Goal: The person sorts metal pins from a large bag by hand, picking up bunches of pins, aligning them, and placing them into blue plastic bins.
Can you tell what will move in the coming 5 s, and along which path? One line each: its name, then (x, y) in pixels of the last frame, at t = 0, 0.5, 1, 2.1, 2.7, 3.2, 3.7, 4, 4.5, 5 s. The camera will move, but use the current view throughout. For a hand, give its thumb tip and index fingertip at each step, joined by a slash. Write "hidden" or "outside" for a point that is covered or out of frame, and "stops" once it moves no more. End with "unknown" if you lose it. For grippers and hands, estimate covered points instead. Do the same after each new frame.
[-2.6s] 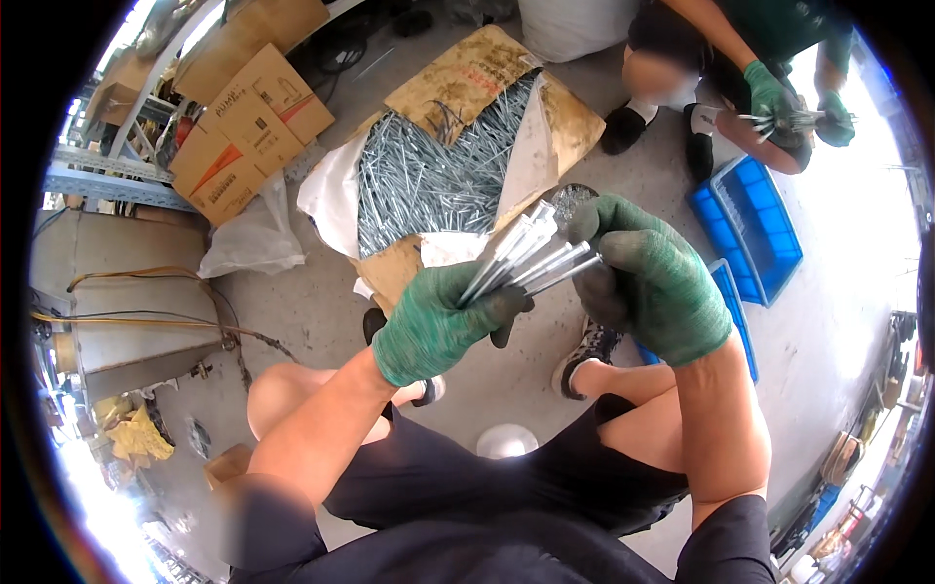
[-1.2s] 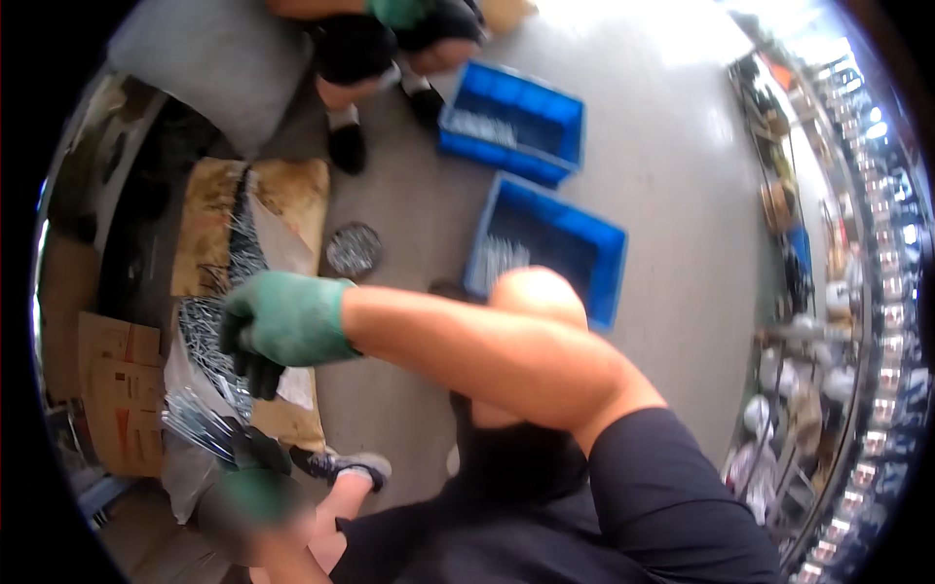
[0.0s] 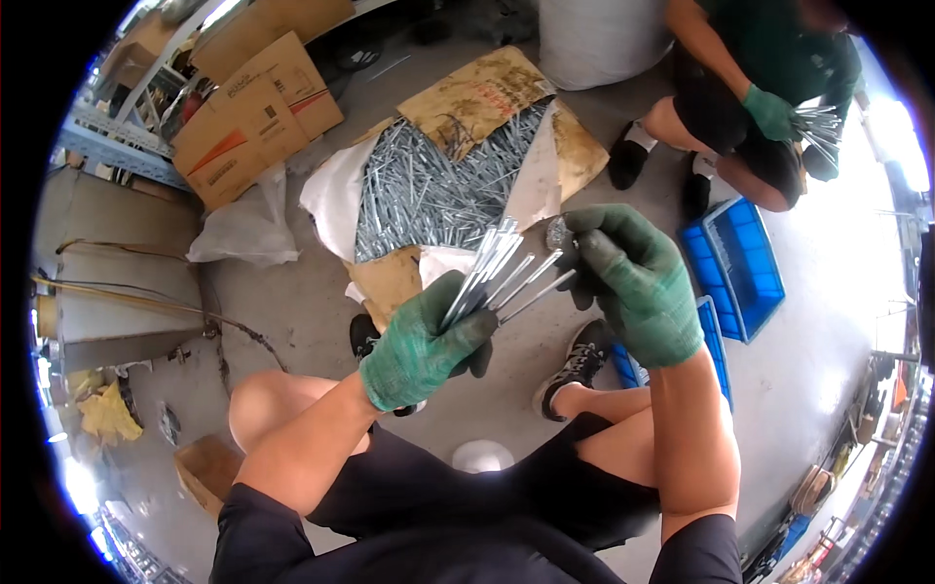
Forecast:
bunch of long metal pins: (492, 277) (496, 292) (508, 298) (490, 297) (510, 317) (512, 311) (485, 340) (470, 345) (472, 351) (490, 345)
left hand: (488, 320)/(484, 310) (490, 330)/(486, 330) (503, 337)/(498, 339) (499, 319)/(502, 347) (516, 354)/(510, 373) (496, 338)/(494, 334) (460, 357)/(457, 331) (452, 348)/(439, 329) (452, 351)/(438, 341) (474, 348)/(458, 334)
right hand: (590, 238)/(569, 223) (583, 266)/(563, 248) (591, 282)/(577, 276) (564, 316)/(554, 309) (561, 302)/(534, 290) (544, 293)/(524, 274) (591, 248)/(586, 238) (574, 238)/(575, 230) (588, 235)/(582, 233) (588, 230)/(585, 230)

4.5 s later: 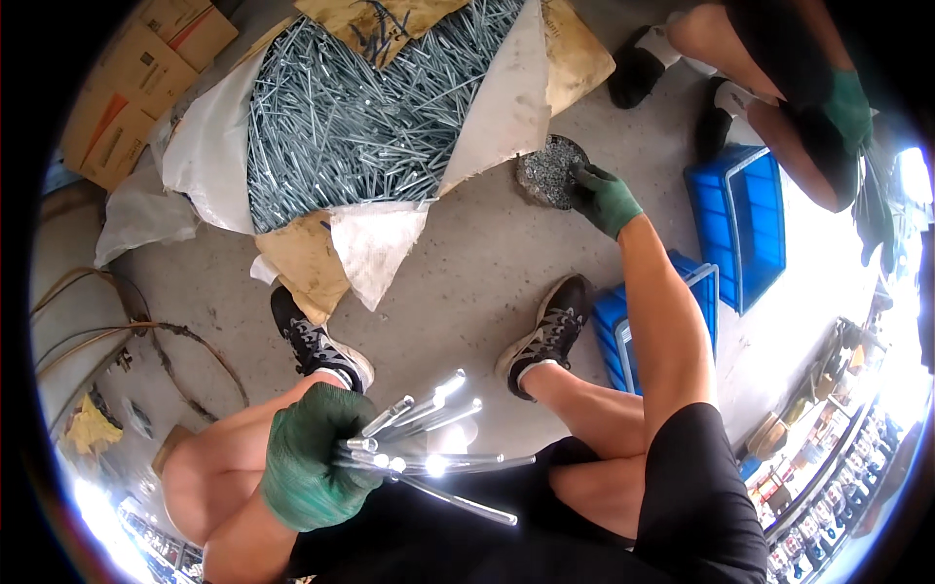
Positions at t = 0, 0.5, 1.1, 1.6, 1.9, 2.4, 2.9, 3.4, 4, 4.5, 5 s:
bunch of long metal pins: (419, 445) (446, 458) (515, 492) (463, 471) (472, 462) (483, 450) (474, 450) (474, 457) (494, 498) (493, 499) (471, 454)
left hand: (390, 452)/(368, 433) (422, 465)/(394, 445) (476, 527)/(452, 506) (446, 511)/(441, 462) (456, 507)/(452, 451) (438, 474)/(446, 455) (429, 464)/(412, 464) (430, 471)/(422, 469) (474, 542)/(459, 493) (470, 541)/(454, 503) (457, 509)/(459, 441)
right hand: (579, 170)/(570, 165) (580, 165)/(575, 165) (694, 200)/(666, 179) outside/(625, 541) (672, 556)/(627, 511) (667, 557)/(617, 512) (651, 544)/(606, 511) (652, 576)/(606, 537) (662, 573)/(612, 537) outside/(611, 526) outside/(615, 573)

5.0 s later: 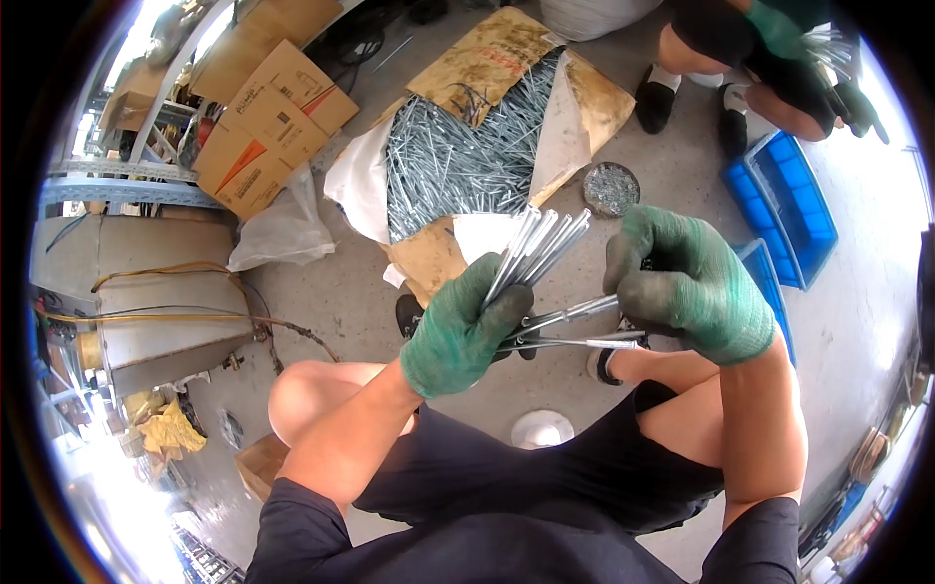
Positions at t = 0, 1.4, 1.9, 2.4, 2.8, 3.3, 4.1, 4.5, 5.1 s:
bunch of long metal pins: (533, 266) (544, 284) (544, 291) (551, 299) (554, 301) (545, 305) (541, 296) (542, 295) (547, 301)
handful of small metal nuts: hidden hidden hidden hidden (629, 233) (624, 235) (603, 255) (605, 253) hidden
left hand: (524, 305)/(529, 275) (539, 313)/(527, 296) (533, 326)/(534, 283) (541, 334)/(545, 306) (541, 330)/(548, 293) (531, 320)/(537, 305) (528, 310)/(535, 318) (530, 310)/(537, 315) (531, 317)/(535, 322)
right hand: (633, 281)/(625, 283) (619, 231)/(597, 243) (622, 232)/(595, 239) (638, 246)/(612, 243) (628, 254)/(609, 249) (640, 235)/(608, 233) (618, 242)/(597, 240) (620, 244)/(593, 243) (623, 256)/(593, 256)

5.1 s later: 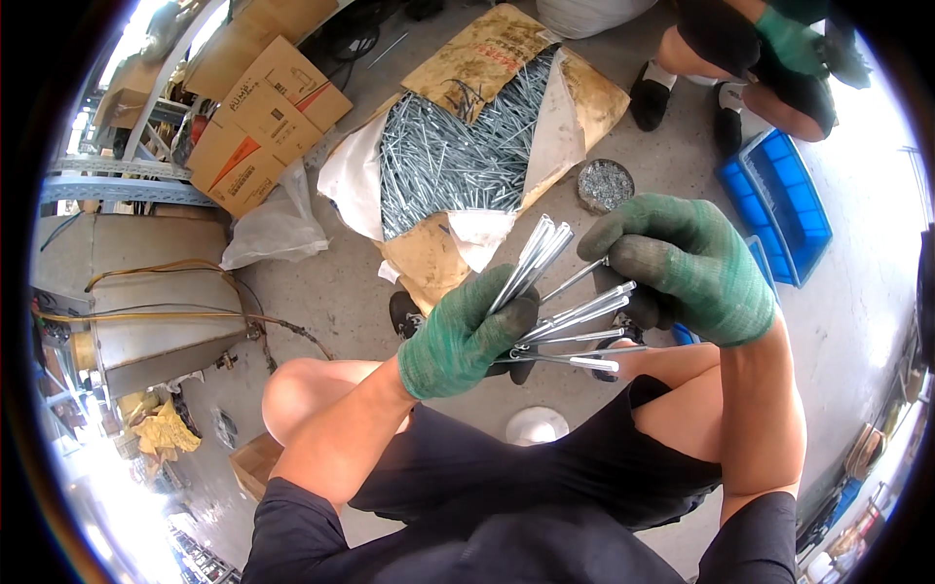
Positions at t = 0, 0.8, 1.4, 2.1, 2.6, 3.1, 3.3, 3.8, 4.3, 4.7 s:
bunch of long metal pins: (545, 295) (558, 294) (581, 288) (581, 288) (567, 276) (562, 288) (567, 288) (589, 303) stops
handful of small metal nuts: hidden hidden hidden (667, 199) (674, 173) (680, 171) (674, 185) hidden hidden hidden
left hand: (529, 311)/(532, 317) (528, 311)/(529, 311) (552, 308)/(556, 306) (562, 295)/(553, 310) (542, 287)/(538, 298) (539, 296)/(530, 309) (543, 298)/(538, 313) (562, 314)/(565, 320) (568, 314)/(573, 322) (571, 315)/(574, 324)
right hand: (623, 249)/(592, 249) (627, 248)/(599, 253) (666, 261)/(636, 251) (694, 197)/(651, 184) (691, 165)/(666, 160) (697, 167)/(664, 153) (691, 175)/(657, 167) (650, 235)/(625, 208) (660, 238)/(624, 223) (656, 241)/(627, 231)

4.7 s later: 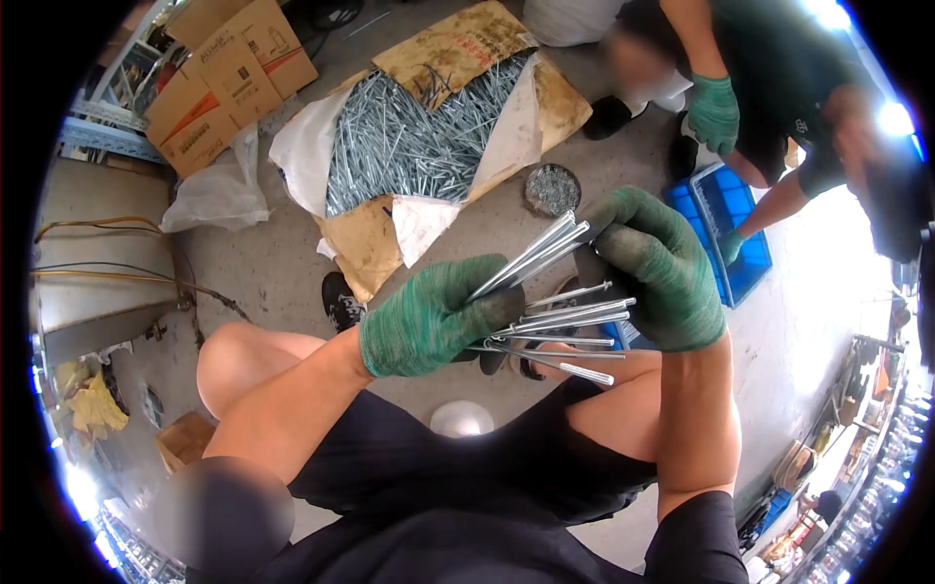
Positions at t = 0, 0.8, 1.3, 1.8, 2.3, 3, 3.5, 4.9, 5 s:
bunch of long metal pins: (541, 296) (541, 322) (538, 310) (540, 313) (541, 301) (526, 297) (547, 306) stops
left hand: (519, 304)/(518, 315) (513, 328)/(515, 338) (511, 305)/(514, 319) (512, 306)/(520, 319) (514, 323)/(527, 344) (504, 302)/(505, 328) (517, 308)/(526, 340) (516, 309)/(519, 343) (517, 313)/(518, 346)
right hand: (612, 242)/(583, 230) (612, 260)/(575, 245) (622, 271)/(591, 249) (586, 324)/(563, 267) (611, 225)/(577, 205) (590, 256)/(545, 225) (613, 234)/(577, 200) (612, 265)/(601, 227) (609, 273)/(601, 226)

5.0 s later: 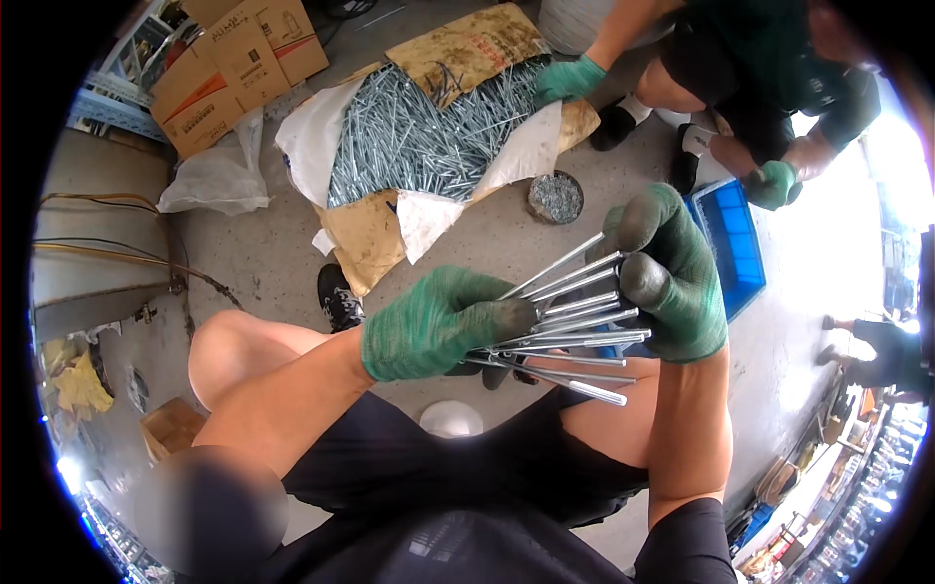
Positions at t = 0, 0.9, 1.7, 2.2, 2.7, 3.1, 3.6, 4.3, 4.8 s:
bunch of long metal pins: (564, 314) (561, 316) (487, 313) (505, 318) (557, 328) (557, 323) (558, 334) (554, 330) (544, 344)
left hand: (536, 313)/(529, 347) (529, 316)/(525, 350) (464, 287)/(472, 299) (485, 309)/(485, 323) (534, 314)/(514, 356) (538, 314)/(515, 355) (528, 319)/(509, 359) (527, 314)/(506, 361) (518, 328)/(494, 365)
right hand: (633, 278)/(623, 231) (631, 240)/(596, 216) (553, 229)/(538, 215) (609, 240)/(587, 223) (629, 263)/(609, 253) (633, 270)/(616, 263) (656, 241)/(619, 219) (630, 233)/(609, 219) (612, 272)/(584, 268)

